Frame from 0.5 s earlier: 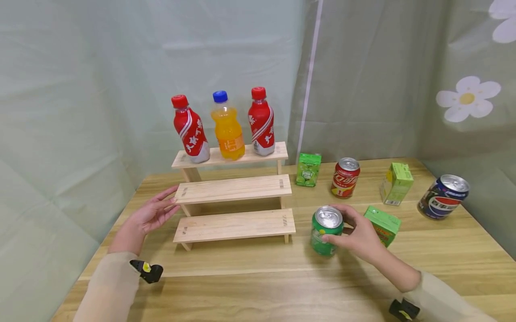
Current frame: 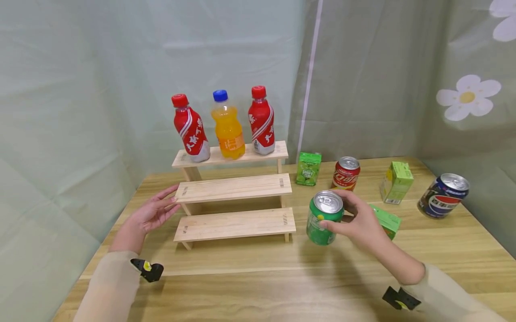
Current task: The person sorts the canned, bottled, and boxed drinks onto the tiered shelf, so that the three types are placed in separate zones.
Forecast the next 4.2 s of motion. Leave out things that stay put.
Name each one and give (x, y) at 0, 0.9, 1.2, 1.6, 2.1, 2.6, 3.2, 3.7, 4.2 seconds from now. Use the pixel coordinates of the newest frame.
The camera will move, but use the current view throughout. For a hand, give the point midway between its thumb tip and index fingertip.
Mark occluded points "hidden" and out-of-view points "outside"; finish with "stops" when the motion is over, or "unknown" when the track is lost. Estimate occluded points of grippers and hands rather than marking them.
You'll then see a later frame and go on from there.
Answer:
green soda can: (324, 218) (281, 191) (259, 181) (239, 178) (218, 181) (210, 178) (201, 173) (195, 173) (194, 172)
right hand: (316, 208) (274, 178) (250, 168) (228, 164) (205, 169) (198, 164) (188, 161) (183, 160) (182, 160)

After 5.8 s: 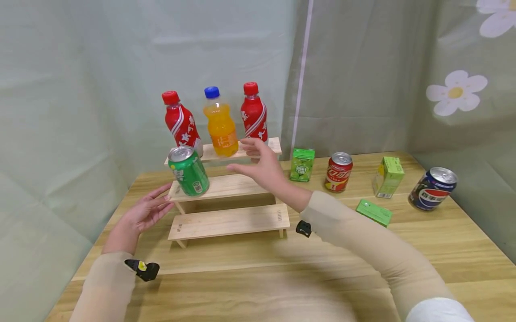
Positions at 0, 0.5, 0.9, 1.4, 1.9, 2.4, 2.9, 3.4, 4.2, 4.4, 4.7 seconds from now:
right hand: (225, 153) (255, 155) (284, 152) (313, 148) (332, 150) (336, 156) (336, 160) (335, 162) (335, 167) stops

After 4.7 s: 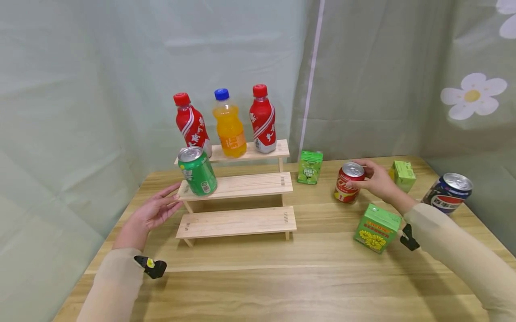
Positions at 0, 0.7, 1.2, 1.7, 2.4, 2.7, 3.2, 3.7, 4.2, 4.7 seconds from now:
red cola can: (349, 182) (352, 179) (358, 168) (354, 159) (313, 167) (293, 170) (270, 171) (254, 170) (242, 170) (237, 168)
right hand: (342, 173) (346, 170) (352, 155) (348, 145) (306, 152) (286, 156) (260, 158) (243, 157) (230, 156) (225, 156)

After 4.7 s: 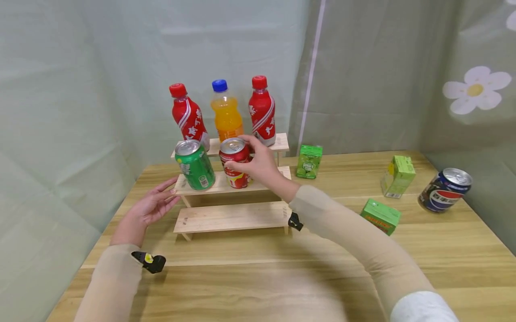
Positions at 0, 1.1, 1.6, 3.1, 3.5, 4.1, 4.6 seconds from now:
blue Pepsi can: (445, 191) (445, 191) (445, 191) (445, 191) (445, 191) (445, 191) (456, 191)
right hand: (223, 150) (224, 152) (249, 155) (384, 157) (414, 158) (463, 163) (450, 176)

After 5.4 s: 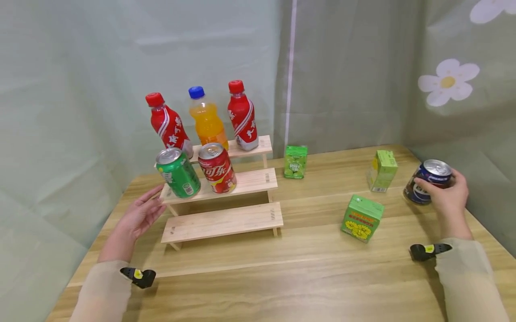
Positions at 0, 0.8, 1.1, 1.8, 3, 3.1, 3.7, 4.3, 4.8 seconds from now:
blue Pepsi can: (427, 182) (426, 173) (424, 167) (397, 153) (294, 154) (288, 157) (262, 163) (252, 163) (251, 162)
right hand: (425, 173) (425, 163) (424, 157) (398, 140) (290, 144) (283, 146) (255, 153) (242, 153) (240, 153)

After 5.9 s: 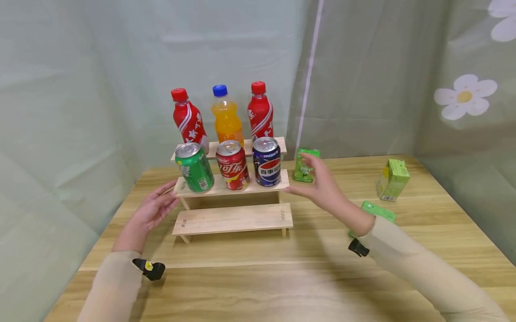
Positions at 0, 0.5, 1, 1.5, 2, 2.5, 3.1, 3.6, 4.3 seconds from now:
green drink carton with yellow flowers: (378, 214) (378, 214) (378, 214) (378, 214) (370, 223) (366, 220) (351, 211) (322, 203) (275, 201)
left hand: (167, 188) (167, 186) (167, 187) (165, 190) (164, 198) (165, 208) (166, 217) stops
right hand: (284, 170) (318, 187) (348, 202) (366, 214) (371, 221) (365, 216) (348, 207) (321, 198) (273, 195)

